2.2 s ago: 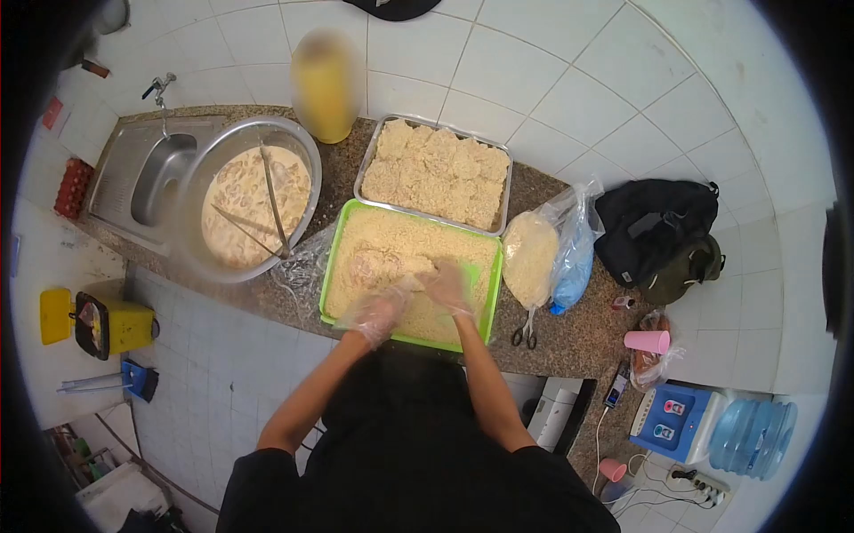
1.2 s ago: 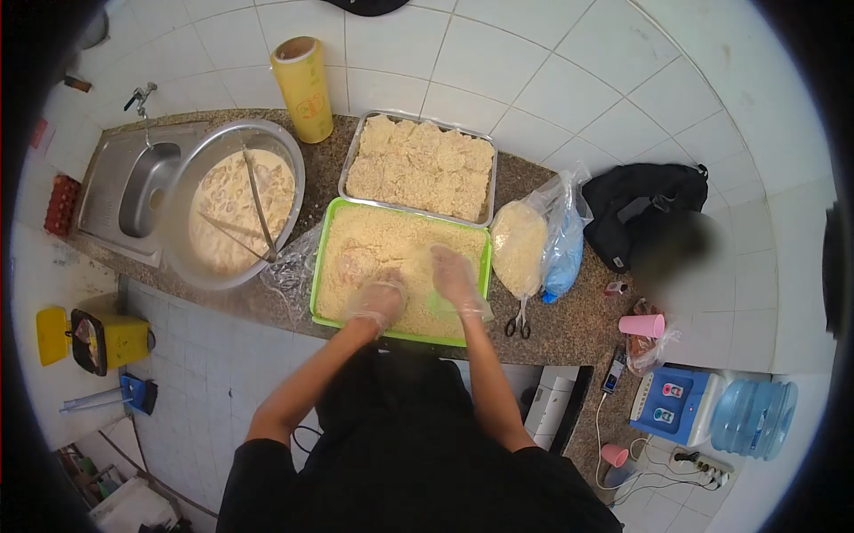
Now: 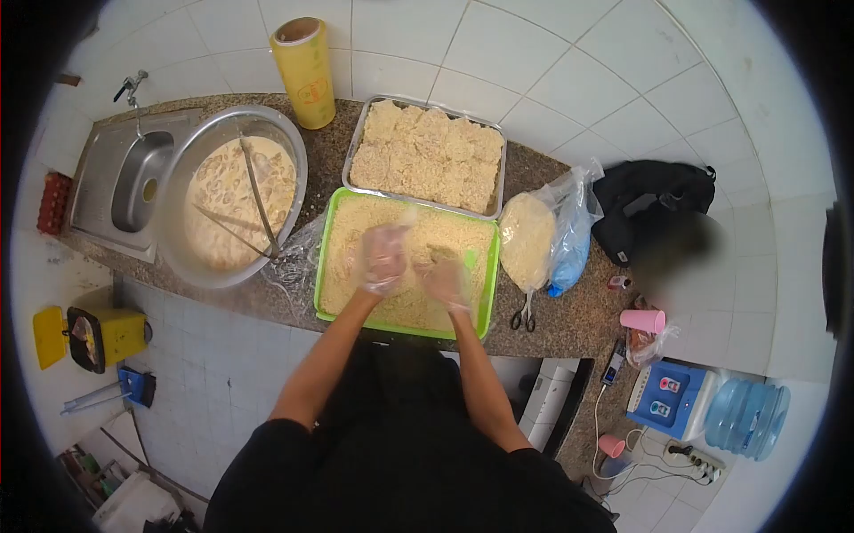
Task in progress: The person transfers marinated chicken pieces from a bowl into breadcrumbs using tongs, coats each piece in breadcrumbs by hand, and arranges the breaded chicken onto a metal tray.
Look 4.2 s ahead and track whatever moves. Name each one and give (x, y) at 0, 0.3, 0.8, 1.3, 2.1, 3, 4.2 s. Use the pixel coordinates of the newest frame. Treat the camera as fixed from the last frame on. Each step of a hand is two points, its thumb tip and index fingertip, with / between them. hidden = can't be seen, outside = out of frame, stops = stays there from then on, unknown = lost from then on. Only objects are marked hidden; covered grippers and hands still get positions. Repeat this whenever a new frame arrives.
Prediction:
breaded chicken piece: (410, 277) (399, 272) (418, 213) (403, 105) hidden hidden hidden
breaded chicken piece: (362, 256) (362, 256) hidden hidden hidden hidden (398, 256)
left hand: (400, 243)/(407, 229) (337, 258)/(337, 248) (339, 215)/(340, 206) (385, 97)/(389, 93) (344, 204)/(343, 208) (372, 293)/(361, 287) (389, 286)/(384, 282)
right hand: (417, 271)/(434, 260) (415, 263)/(428, 247) (417, 224)/(424, 214) (405, 130)/(403, 117) (391, 239)/(389, 230) (396, 264)/(410, 244) (402, 252)/(417, 238)

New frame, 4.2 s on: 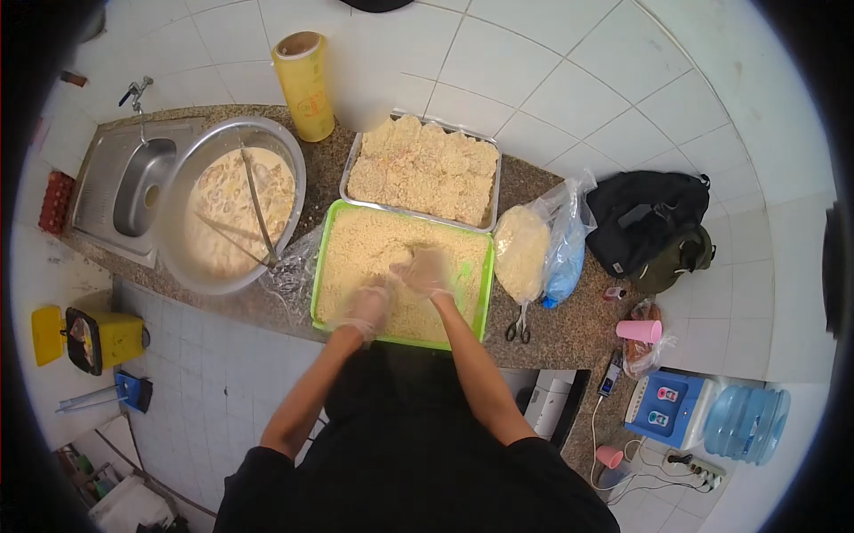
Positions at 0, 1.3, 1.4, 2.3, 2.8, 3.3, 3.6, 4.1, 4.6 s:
breaded chicken piece: (394, 268) (381, 274) (383, 272) (379, 263) (386, 257) (379, 198) (385, 113) hidden hidden
left hand: (384, 297)/(380, 293) (367, 240)/(366, 229) (368, 242)/(368, 232) (317, 250)/(315, 247) (323, 256)/(322, 250) (328, 191)/(327, 186) (353, 135)/(355, 135) (377, 119)/(373, 109) (371, 146)/(370, 135)
right hand: (397, 264)/(412, 250) (385, 268)/(392, 268) (393, 263)/(398, 263) (376, 273)/(382, 257) (386, 264)/(384, 245) (379, 204)/(382, 190) (386, 118)/(386, 106) (390, 246)/(389, 222) (411, 293)/(413, 275)

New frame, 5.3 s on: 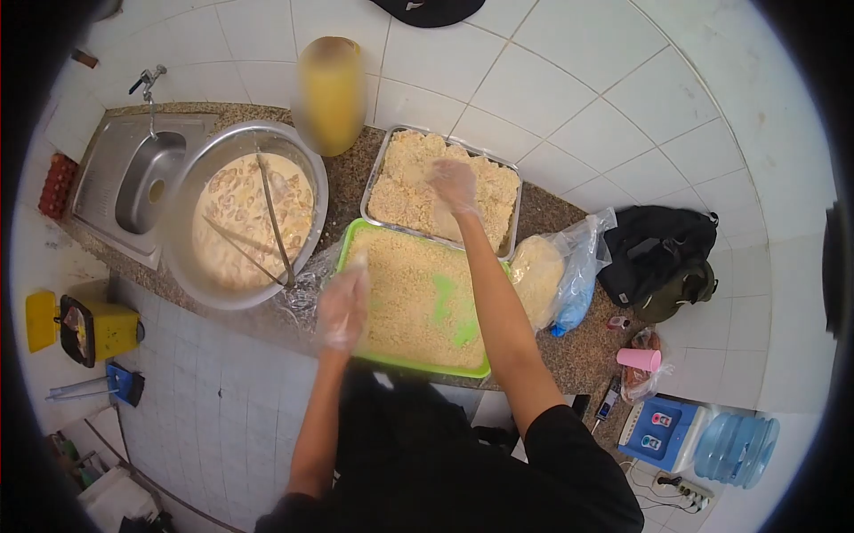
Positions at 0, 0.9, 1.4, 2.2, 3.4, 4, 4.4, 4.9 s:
left hand: (363, 279)/(362, 269) (419, 189)/(411, 171) (396, 263)/(387, 268) (355, 332)/(349, 330) (322, 365)/(317, 358) (326, 354)/(321, 347) (342, 294)/(363, 288) (342, 303)/(355, 313)
right hand: (431, 172)/(435, 169) (447, 328)/(452, 318) (486, 305)/(482, 297) (410, 337)/(401, 325) (354, 337)/(346, 316) (346, 340)/(339, 336) (361, 317)/(352, 307) (375, 310)/(370, 305)

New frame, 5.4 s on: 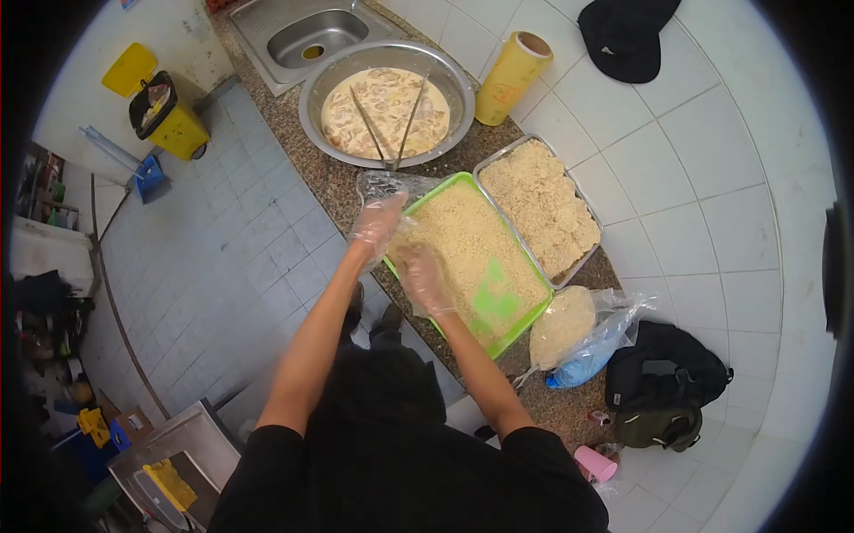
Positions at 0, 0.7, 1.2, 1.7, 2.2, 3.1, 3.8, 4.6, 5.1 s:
clump of breadcrumbs: hidden hidden hidden hidden hidden (400, 238) (408, 239) (425, 234) (455, 242)
left hand: (405, 192)/(405, 214) (368, 197)/(365, 223) (343, 208)/(340, 235) (354, 212)/(351, 238) (374, 208)/(374, 229) (401, 204)/(402, 216) (411, 214)/(415, 228) (424, 217)/(426, 228) (444, 212)/(451, 225)
right hand: (403, 259)/(402, 251) (423, 226)/(421, 224) (411, 230)/(414, 220) (421, 243)/(423, 232) (394, 234)/(399, 230) (454, 242)/(455, 236) (436, 261)/(435, 253) (441, 233)/(437, 227) (478, 232)/(468, 227)

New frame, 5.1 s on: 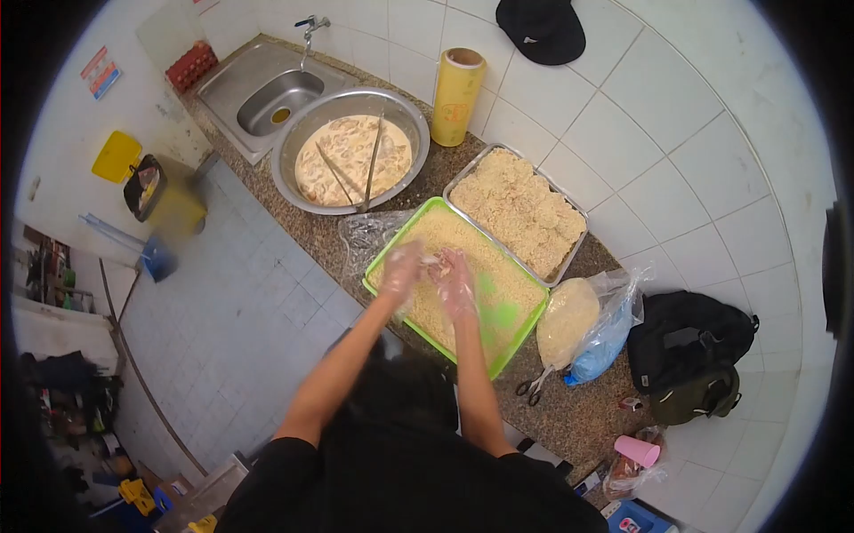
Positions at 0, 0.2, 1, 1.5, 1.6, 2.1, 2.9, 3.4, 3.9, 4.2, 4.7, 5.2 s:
metal tongs: (356, 168) (356, 168) (356, 168) (356, 168) (356, 168) (356, 168) (356, 168) (356, 168) (358, 151) (385, 145) (375, 161) (376, 177)
clump of breadcrumbs: (435, 265) (451, 268) (215, 164) (131, 165) (131, 169) hidden hidden hidden hidden hidden hidden hidden
left hand: (416, 240)/(427, 249) (466, 261)/(460, 265) (206, 151)/(210, 142) (122, 167)/(120, 168) (123, 171)/(118, 174) (123, 181)/(127, 188) (150, 353)/(158, 356) (316, 210)/(320, 213) (289, 144)/(279, 146) (284, 142)/(281, 142) stops
right hand: (455, 250)/(445, 247) (460, 262)/(452, 254) (222, 153)/(216, 156) (133, 159)/(129, 163) (133, 165)/(131, 169) (123, 173)/(125, 171) (129, 399)/(146, 413) (370, 208)/(387, 213) (352, 166)/(378, 143) (377, 161)/(395, 172) (365, 171)/(381, 196) (368, 196)/(391, 212)

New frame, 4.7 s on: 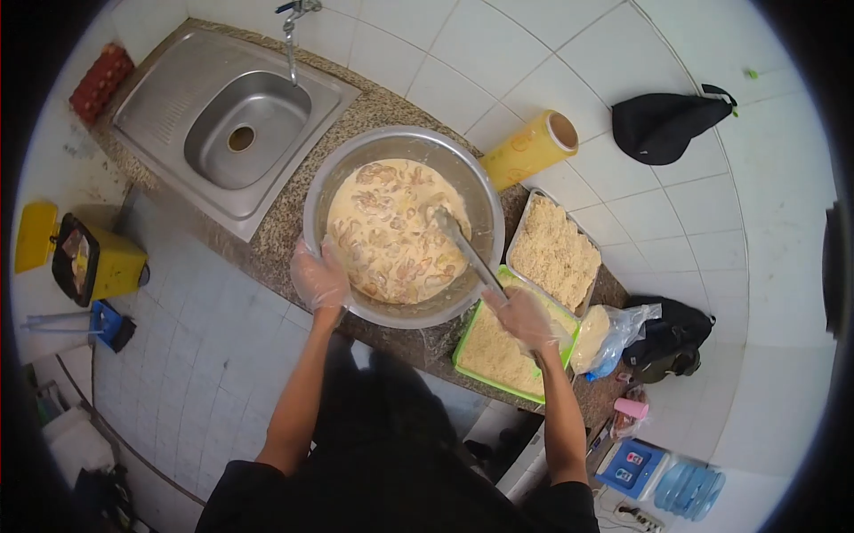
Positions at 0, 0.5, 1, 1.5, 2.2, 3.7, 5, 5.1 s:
metal tongs: (476, 264) (460, 268) (434, 273) (478, 286) (544, 360) (444, 277) (456, 272) (434, 283)
marinated chicken piece: hidden hidden (398, 256) (446, 243) (501, 328) (489, 354) (489, 354) hidden
right hand: (487, 293)/(501, 313) (471, 302)/(490, 311) (458, 305)/(475, 306) (488, 304)/(493, 325) (568, 400)/(585, 390) (469, 312)/(492, 308) (484, 311)/(503, 314) (465, 320)/(483, 319)

